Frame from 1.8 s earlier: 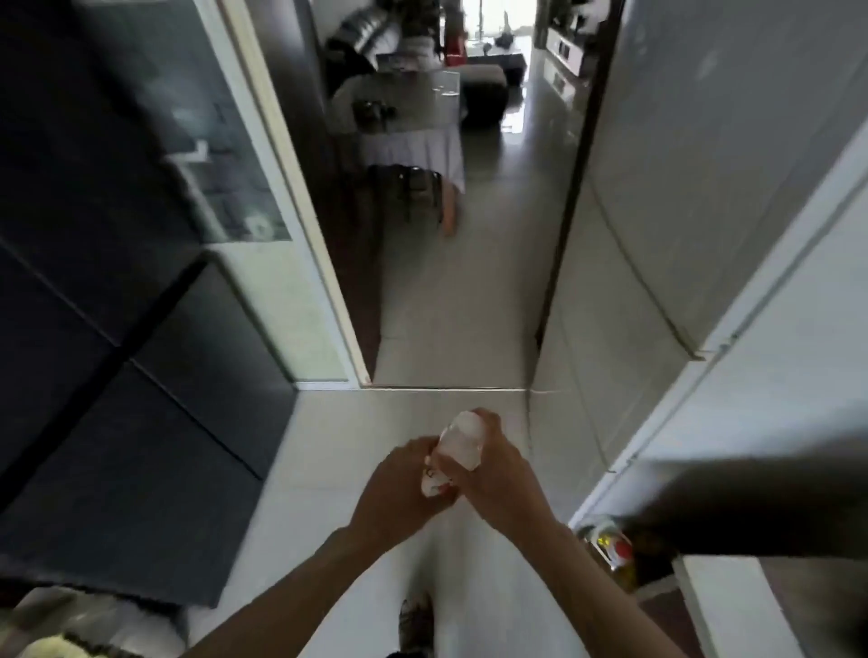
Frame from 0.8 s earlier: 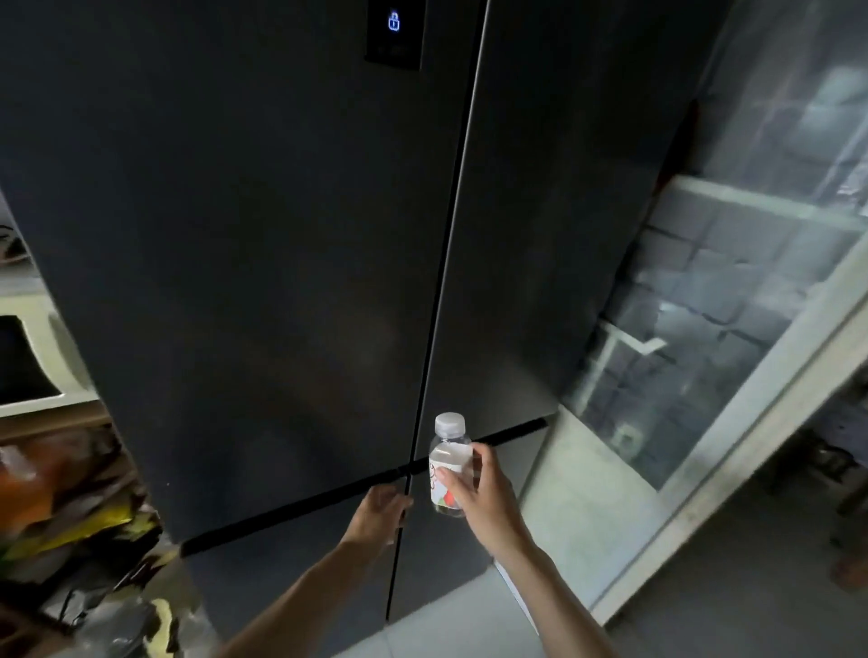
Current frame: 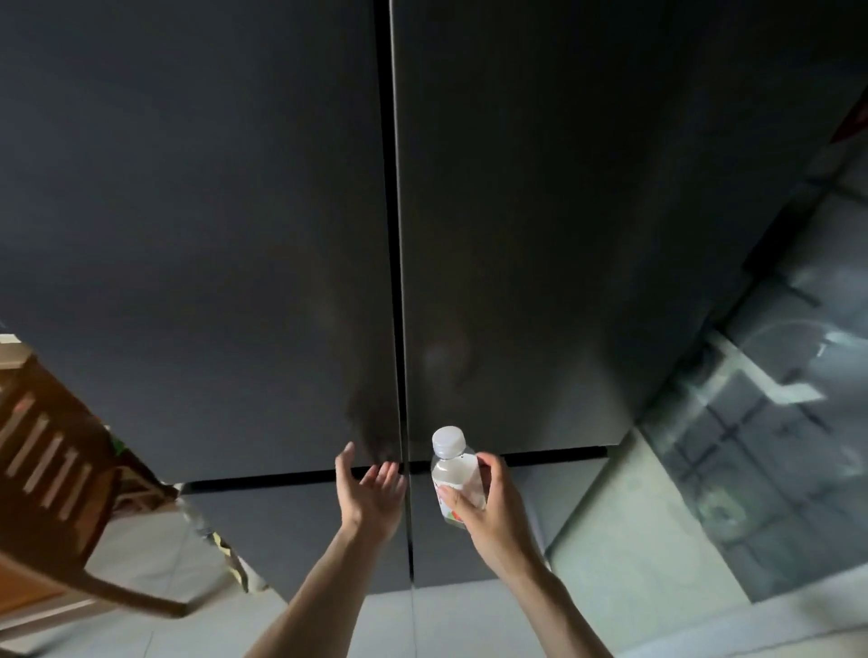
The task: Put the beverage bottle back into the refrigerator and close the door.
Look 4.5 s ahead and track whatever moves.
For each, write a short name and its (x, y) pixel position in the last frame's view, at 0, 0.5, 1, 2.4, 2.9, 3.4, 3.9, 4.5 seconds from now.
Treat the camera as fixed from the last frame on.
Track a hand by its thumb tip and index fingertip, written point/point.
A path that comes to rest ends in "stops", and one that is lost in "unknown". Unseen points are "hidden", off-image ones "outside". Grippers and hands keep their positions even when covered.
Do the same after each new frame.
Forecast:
small white-capped beverage bottle: (457, 478) (498, 499) (500, 509) (343, 494) (54, 419) (82, 469) hidden hidden
dark gray refrigerator door with display: (210, 237) (230, 255) (187, 261) outside outside outside outside (54, 109)
left hand: (359, 446)/(384, 466) (341, 429)/(371, 454) (317, 490)/(361, 510) (140, 539)/(148, 409) outside outside (188, 541)/(183, 398) (153, 77)/outside
right hand: (443, 489)/(471, 459) (487, 516)/(514, 473) (488, 530)/(515, 486) (323, 533)/(347, 463) (6, 479)/(72, 428) (22, 540)/(88, 439) (188, 519)/(224, 440) (494, 379)/(508, 342)

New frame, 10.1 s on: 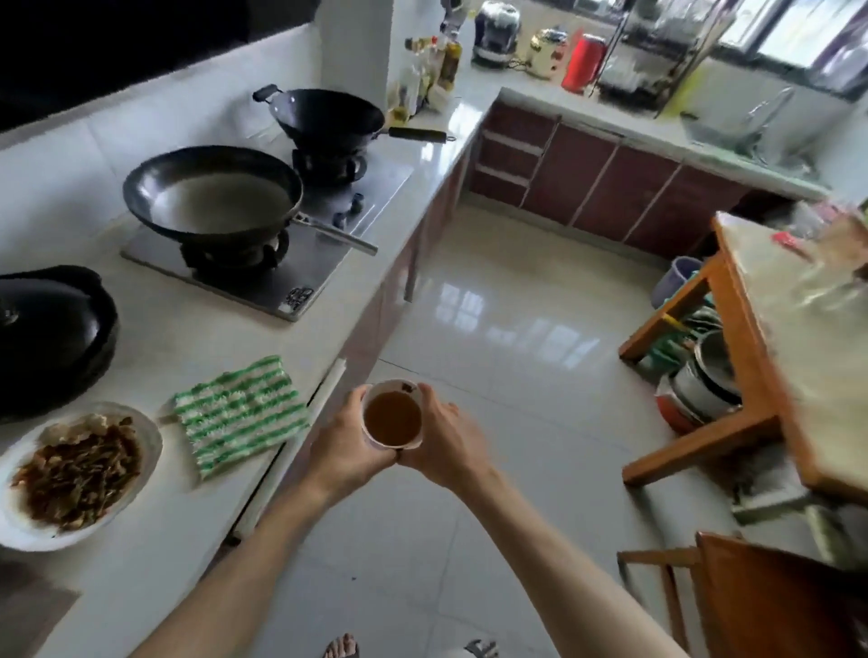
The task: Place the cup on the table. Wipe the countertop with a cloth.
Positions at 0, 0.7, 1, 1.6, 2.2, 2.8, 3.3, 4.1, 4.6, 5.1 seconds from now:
white cup of tea: (393, 418) (797, 447) outside outside outside outside hidden hidden hidden hidden
left hand: (407, 454)/(389, 392) (813, 490)/(797, 427) outside outside outside (855, 397)/(838, 364) (658, 345)/(631, 328) (442, 440)/(417, 440) (313, 486)/(286, 491) (165, 501)/(137, 493)
right hand: (389, 450)/(413, 386) (763, 464)/(809, 437) (827, 456)/outside outside outside (866, 381)/outside (668, 337)/(650, 318) (435, 390)/(453, 385) (305, 409)/(313, 407) (244, 425)/(224, 395)

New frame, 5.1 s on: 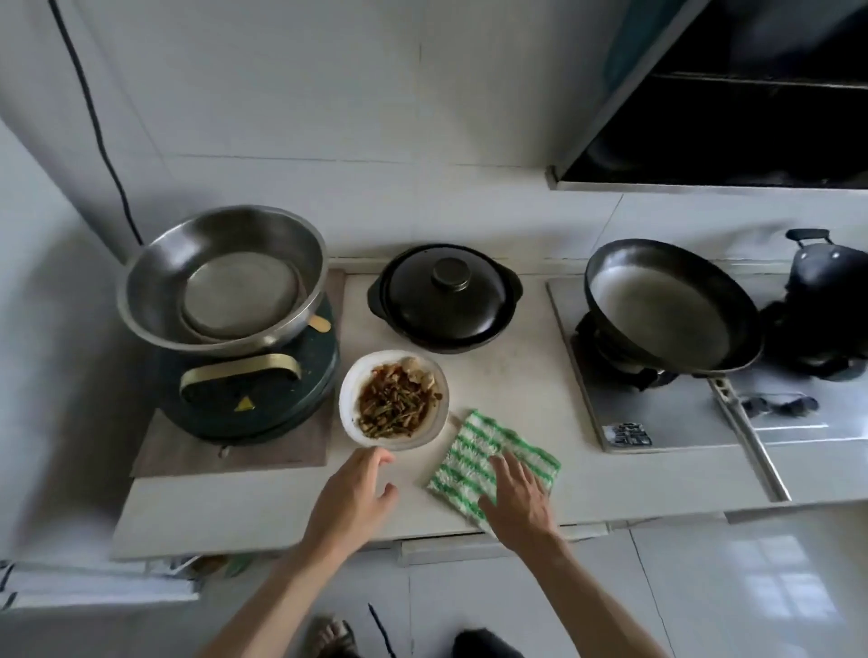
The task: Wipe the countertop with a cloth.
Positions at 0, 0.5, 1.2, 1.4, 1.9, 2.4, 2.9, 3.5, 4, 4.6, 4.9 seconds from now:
green and white striped cloth: (492, 468) (501, 471) (510, 482) (502, 488) (380, 505) (284, 518) (481, 505) (213, 516) (520, 508) (268, 516) (244, 514)
left hand: (393, 488)/(390, 462) (399, 494)/(405, 458) (197, 523)/(162, 507) (177, 522)/(149, 503) (175, 530)/(148, 501) (168, 534)/(145, 501) (164, 529)/(148, 500) (97, 545)/(110, 505) (186, 555)/(184, 504) (135, 560)/(118, 513) (169, 542)/(162, 501)
right hand: (480, 494)/(493, 454) (462, 459)/(485, 424) (467, 470)/(493, 441) (457, 477)/(486, 451) (328, 507)/(359, 477) (243, 530)/(249, 492) (434, 499)/(466, 477) (152, 538)/(159, 498) (474, 511)/(500, 485) (210, 529)/(221, 487) (189, 542)/(185, 501)

